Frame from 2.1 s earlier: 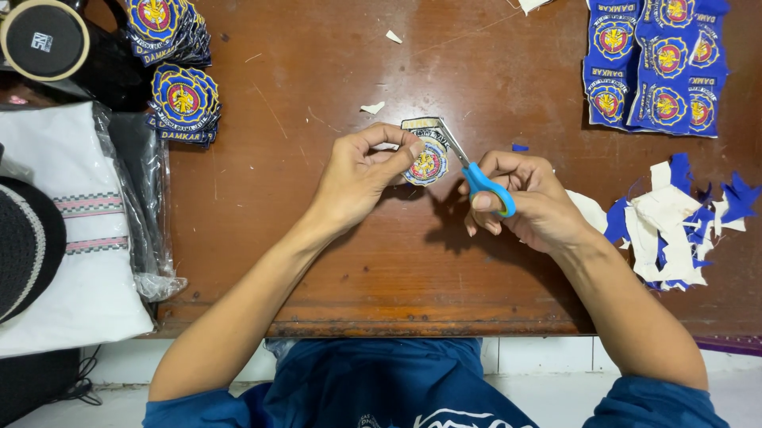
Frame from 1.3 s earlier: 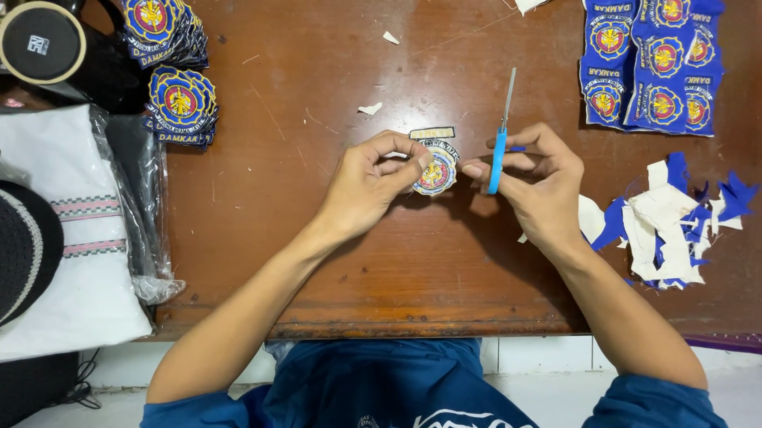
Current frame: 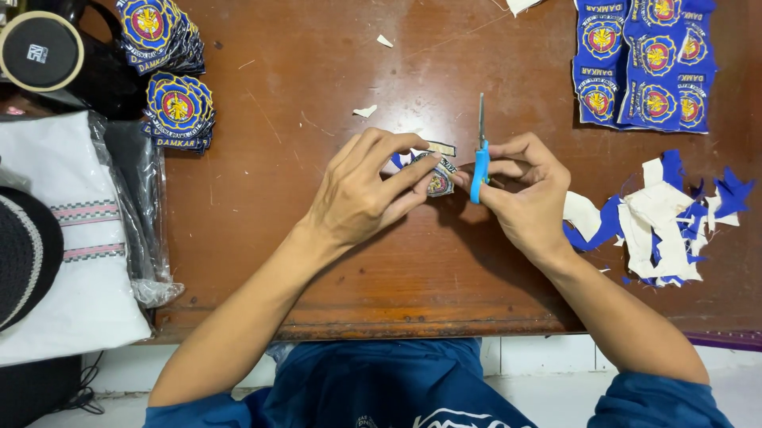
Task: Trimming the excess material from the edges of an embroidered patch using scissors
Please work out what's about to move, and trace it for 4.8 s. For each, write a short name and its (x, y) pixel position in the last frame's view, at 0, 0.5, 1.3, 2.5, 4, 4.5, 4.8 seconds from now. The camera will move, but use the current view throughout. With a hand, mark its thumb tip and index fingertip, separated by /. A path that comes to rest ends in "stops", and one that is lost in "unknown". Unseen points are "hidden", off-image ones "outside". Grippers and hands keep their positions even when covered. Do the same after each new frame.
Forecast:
embroidered round patch: (437, 172) (443, 162) (419, 138) (416, 133) (443, 164) (442, 159) (425, 142)
blue-handled scissors: (481, 157) (493, 146) (463, 195) (474, 179) (489, 157) (495, 149) (473, 198)
left hand: (427, 173)/(437, 159) (426, 175)/(428, 166) (401, 152)/(405, 152) (398, 149)/(404, 145) (423, 167)/(424, 165) (430, 172)/(431, 168) (409, 155)/(408, 152)
right hand: (451, 177)/(482, 153) (463, 162)/(495, 139) (460, 238)/(464, 214) (461, 219)/(470, 195) (461, 168)/(493, 147) (461, 167)/(495, 146) (461, 242)/(472, 204)

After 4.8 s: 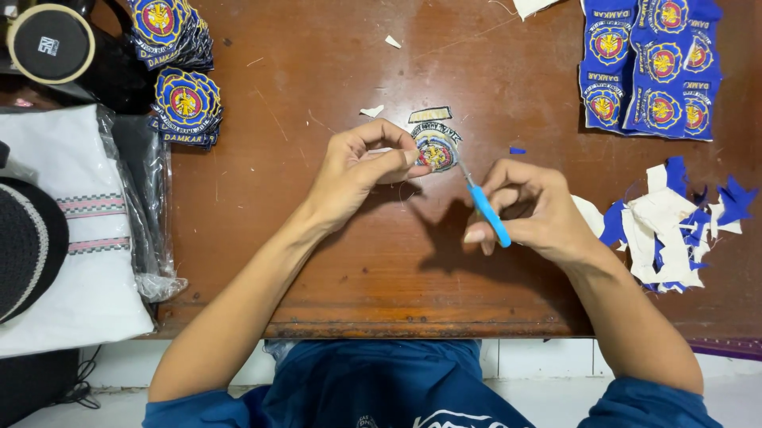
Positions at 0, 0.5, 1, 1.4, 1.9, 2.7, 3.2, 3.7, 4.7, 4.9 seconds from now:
embroidered round patch: (435, 143) (433, 140) (432, 140) (437, 138) (462, 155) (452, 164) (435, 139) (438, 140) (438, 131) (439, 133)
blue-handled scissors: (480, 200) (463, 196) (464, 198) (482, 200) (514, 142) (503, 153) (463, 199) (462, 198) (454, 191) (454, 189)
left hand: (418, 156)/(417, 152) (415, 155)/(416, 150) (412, 153)/(414, 149) (412, 152)/(415, 149) (433, 179)/(436, 172) (430, 175)/(419, 119) (412, 153)/(390, 104) (418, 157)/(399, 113) (417, 149)/(395, 111) (416, 146)/(397, 112)
right hand: (467, 243)/(479, 206) (466, 232)/(471, 221) (464, 237)/(468, 218) (483, 242)/(482, 216) (478, 163)/(518, 135) (471, 175)/(504, 143) (467, 234)/(463, 217) (470, 234)/(460, 217) (467, 225)/(446, 206) (466, 225)/(446, 204)

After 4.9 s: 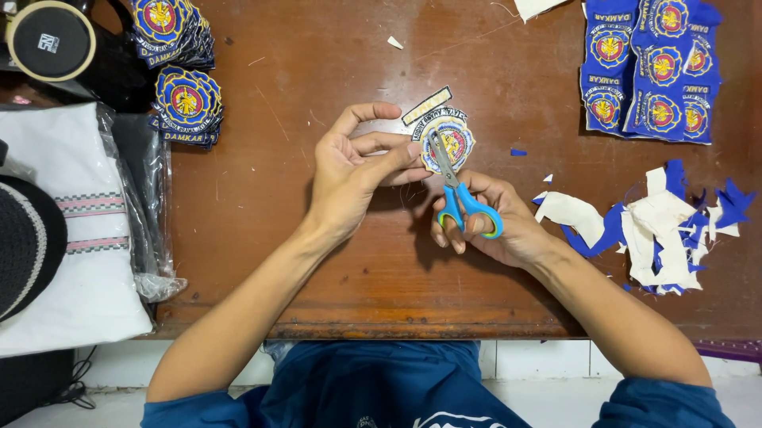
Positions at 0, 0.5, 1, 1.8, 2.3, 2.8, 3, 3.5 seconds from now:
embroidered round patch: (442, 134) (455, 146) (471, 166) (446, 135) stops
blue-handled scissors: (456, 190) (514, 150) (515, 154) (508, 168) (460, 206) stops
left hand: (419, 147)/(399, 113) (428, 156)/(409, 159) (449, 179)/(461, 169) (423, 150)/(389, 116) (413, 152)/(377, 132) (409, 155)/(375, 139) stops
right hand: (469, 226)/(448, 205) (472, 174)/(508, 153) (475, 176)/(513, 157) (472, 199)/(503, 161) (448, 252)/(453, 216) (451, 251)/(454, 216) stops

